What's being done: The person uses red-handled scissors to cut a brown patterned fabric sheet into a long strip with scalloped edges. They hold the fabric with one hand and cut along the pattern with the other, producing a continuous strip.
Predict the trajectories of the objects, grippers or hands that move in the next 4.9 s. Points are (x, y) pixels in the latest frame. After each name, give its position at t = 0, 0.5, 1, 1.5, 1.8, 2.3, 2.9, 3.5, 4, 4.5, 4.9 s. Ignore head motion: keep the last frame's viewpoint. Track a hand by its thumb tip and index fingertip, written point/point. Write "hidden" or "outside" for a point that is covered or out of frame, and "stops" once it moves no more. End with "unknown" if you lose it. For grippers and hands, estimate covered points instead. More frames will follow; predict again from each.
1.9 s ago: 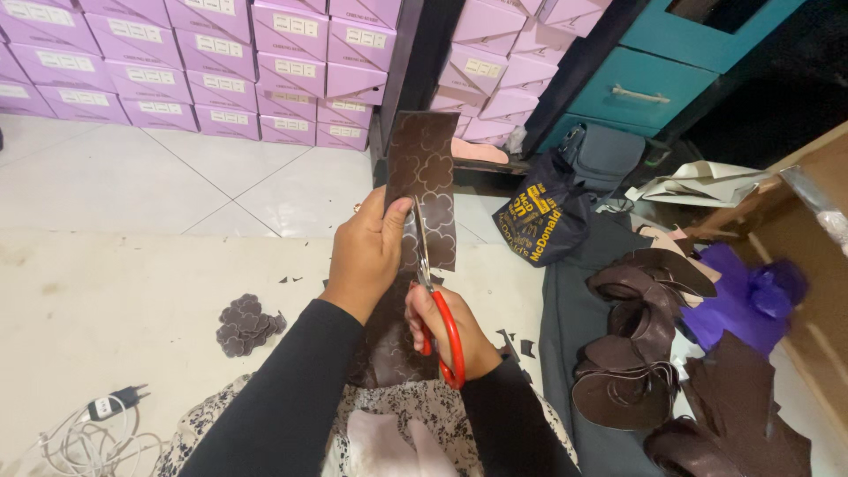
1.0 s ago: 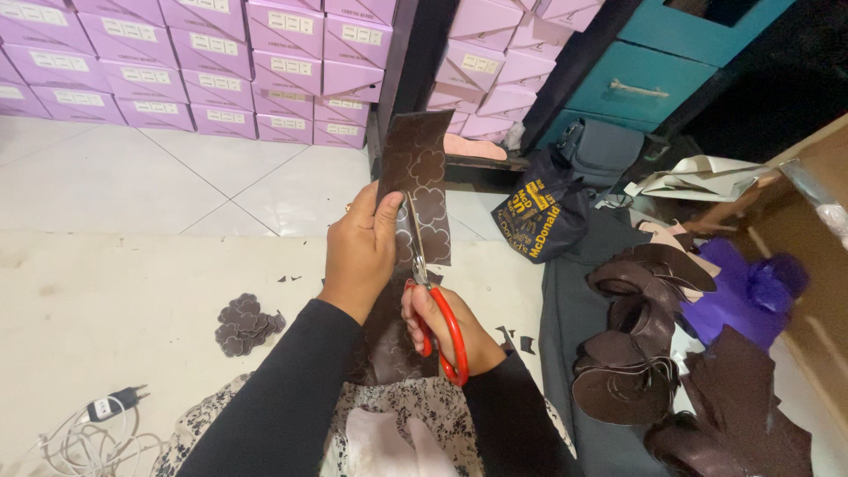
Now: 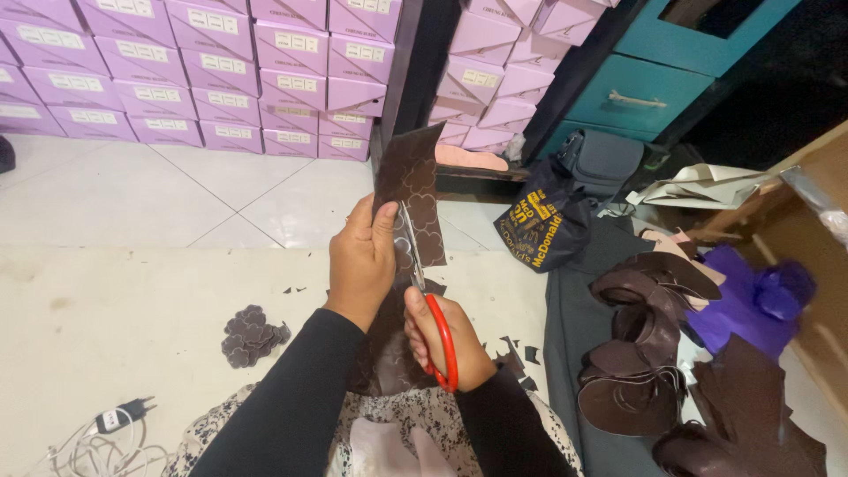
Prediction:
brown flower-patterned fabric strip: (411, 199) (419, 201) (416, 198) (404, 198) (414, 203) (420, 205) (415, 203) (426, 211) (421, 212) (431, 215) (430, 212)
left hand: (393, 207)/(391, 191) (403, 212)/(404, 196) (399, 210)/(401, 196) (380, 205)/(395, 201) (392, 210)/(395, 197) (401, 216)/(390, 195) (395, 213)/(389, 188) (409, 223)/(398, 200) (403, 222)/(400, 198) (413, 225)/(412, 197) (409, 225)/(408, 199)
right hand: (412, 290)/(418, 331) (419, 286)/(417, 325) (416, 289)/(421, 328) (410, 295)/(407, 312) (415, 295)/(407, 324) (420, 291)/(412, 324) (415, 291)/(419, 330) (427, 283)/(416, 323) (420, 283)/(418, 327) (431, 282)/(425, 319) (424, 284)/(431, 321)

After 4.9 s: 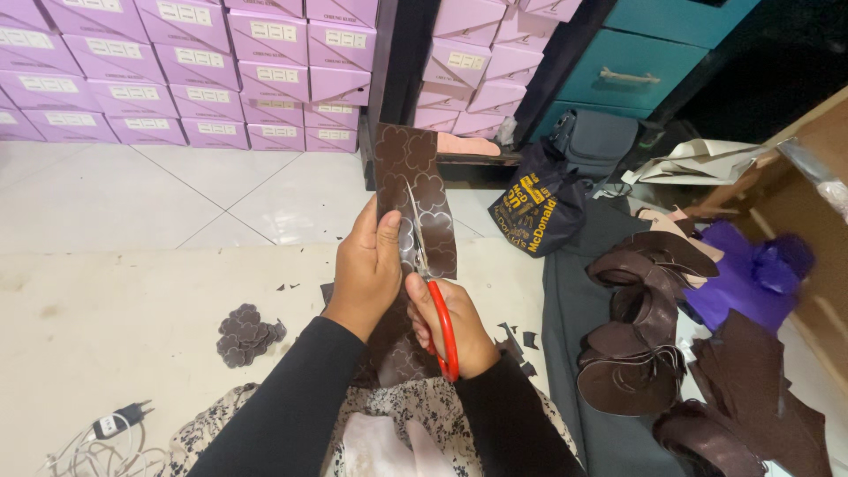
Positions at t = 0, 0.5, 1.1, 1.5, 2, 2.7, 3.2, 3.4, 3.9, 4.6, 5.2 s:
red-handled scissors: (427, 277) (419, 284) (412, 286) (417, 283) (430, 279) stops
brown flower-patterned fabric strip: (416, 203) (402, 209) (387, 217) (403, 224) (417, 222) (416, 219) (413, 222) (403, 229) (411, 237) (408, 237) (413, 241)
left hand: (395, 217)/(393, 190) (375, 209)/(382, 199) (365, 204)/(357, 178) (385, 213)/(371, 174) (396, 217)/(389, 190) (396, 218)/(386, 187) (392, 218)/(385, 192) (374, 207)/(380, 217) (391, 208)/(390, 223) (388, 208)/(388, 221) (392, 212)/(395, 221)
right hand: (413, 276)/(423, 313) (403, 283)/(410, 316) (412, 281)/(394, 326) (422, 278)/(393, 323) (420, 275)/(417, 311) (419, 273)/(424, 312) (418, 273)/(424, 314) (412, 282)/(426, 319) (418, 280)/(418, 319) (412, 280)/(413, 315) (415, 276)/(414, 313)

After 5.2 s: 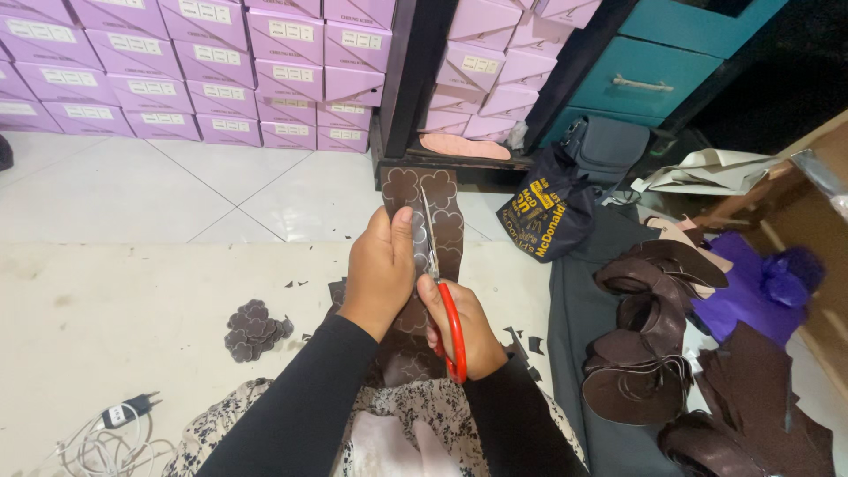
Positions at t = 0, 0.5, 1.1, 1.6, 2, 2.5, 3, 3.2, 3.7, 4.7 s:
brown flower-patterned fabric strip: (425, 242) (422, 242) (429, 248) (429, 246) (419, 248) (425, 260) (427, 253) (424, 259) (426, 265) (426, 268)
left hand: (406, 212)/(408, 222) (404, 212)/(409, 220) (413, 216)/(413, 227) (413, 216)/(415, 219) (407, 215)/(412, 219) (414, 215)/(417, 218) (415, 211)/(408, 224) (408, 215)/(415, 217) (414, 223)/(417, 223) (418, 231)/(426, 224)
right hand: (426, 277)/(423, 314) (422, 277)/(408, 305) (428, 275)/(420, 307) (431, 276)/(436, 309) (431, 279)/(440, 313) (432, 284)/(429, 314) (437, 280)/(443, 310) (429, 293)/(430, 307) (431, 297)/(419, 301) (434, 299)/(429, 308)

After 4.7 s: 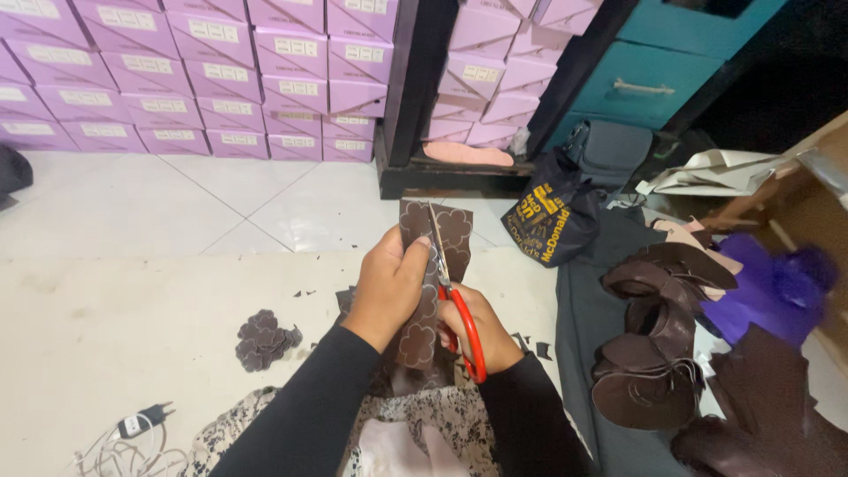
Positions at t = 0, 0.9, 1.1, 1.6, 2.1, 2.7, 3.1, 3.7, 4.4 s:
left hand: (422, 238)/(430, 231) (412, 225)/(413, 234) (410, 224)/(410, 235) (417, 232)/(418, 228) (422, 236)/(425, 233) (419, 233)/(418, 238) (418, 234)/(421, 232) (415, 235)/(419, 238) (413, 234)/(416, 238)
right hand: (440, 305)/(435, 314) (433, 301)/(419, 314) (434, 302)/(428, 315) (435, 301)/(420, 315) (433, 298)/(406, 291) (432, 300)/(410, 300) (423, 311)/(407, 302) (428, 297)/(419, 317) (425, 302)/(406, 302)

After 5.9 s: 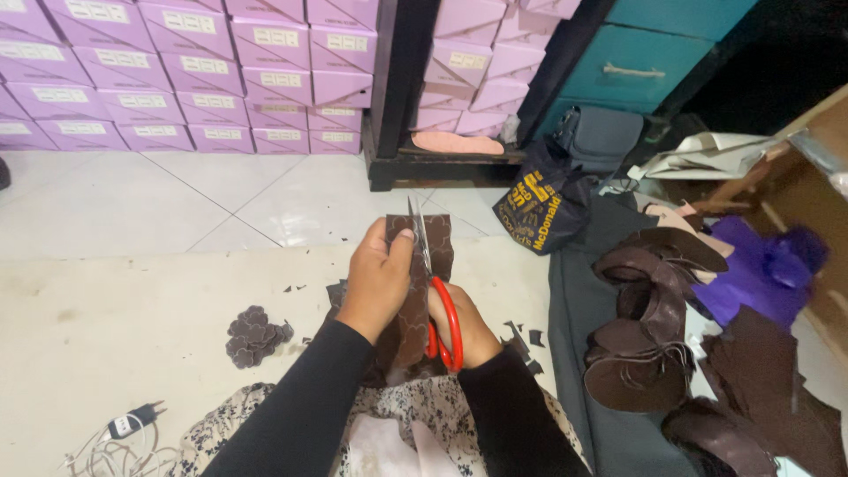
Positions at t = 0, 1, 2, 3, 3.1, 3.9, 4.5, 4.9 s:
red-handled scissors: (432, 278) (433, 271) (465, 256) (513, 204) (508, 202) (516, 214) (496, 226) (498, 222)
brown flower-patterned fabric strip: (416, 286) (415, 284) (413, 265) (410, 194) (394, 184) (401, 196) (363, 218) (374, 224)
left hand: (408, 232)/(414, 229) (410, 234)/(417, 234) (408, 230)/(415, 220) (432, 226)/(435, 231) (418, 204)/(431, 219) (413, 205)/(416, 224) (412, 225)/(417, 237) (410, 238)/(417, 249)
right hand: (428, 287)/(418, 315) (430, 279)/(430, 304) (427, 275)/(439, 277) (463, 207)/(465, 199) (456, 209)/(456, 196) (474, 220)/(476, 223) (458, 239)/(454, 236) (452, 236)/(460, 233)

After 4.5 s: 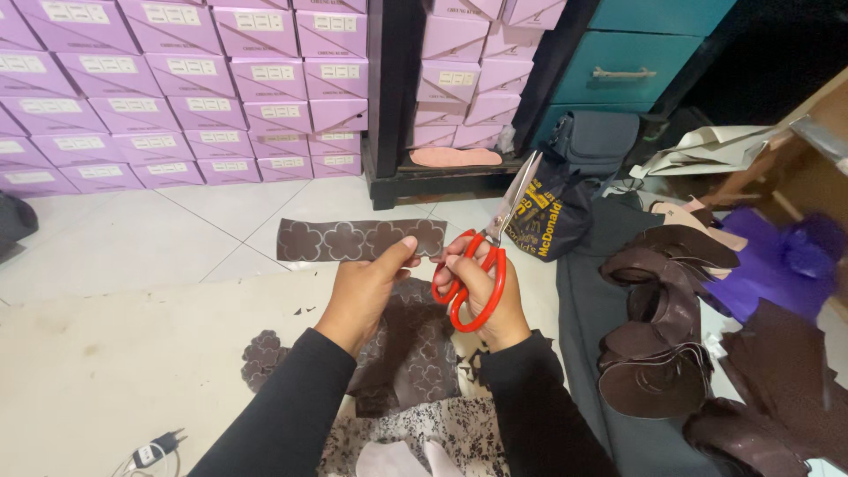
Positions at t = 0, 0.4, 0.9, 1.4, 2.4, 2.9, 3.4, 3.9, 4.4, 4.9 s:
red-handled scissors: (490, 238) (492, 234) (489, 236) (449, 282) (451, 285) (450, 286) (446, 288) (449, 288) (447, 289) (442, 292)
brown flower-patterned fabric strip: (360, 240) (372, 244) (363, 245) (342, 239) (349, 234) (353, 238) (343, 237) (344, 236) (334, 230) (330, 218)
left hand: (408, 243)/(415, 254) (408, 255)/(417, 266) (411, 248)/(417, 256) (397, 240)/(403, 245) (408, 236)/(418, 245) (408, 236)/(418, 247) (416, 237)/(419, 237) (417, 238)/(419, 233) (411, 236)/(410, 234) (402, 240)/(404, 244)
right hand: (453, 254)/(450, 251) (448, 251)/(456, 248) (452, 257)/(451, 256) (429, 302)/(429, 311) (434, 302)/(437, 310) (434, 302)/(435, 310) (430, 304)/(431, 311) (434, 302)/(435, 311) (432, 304)/(437, 313) (429, 307)/(437, 318)

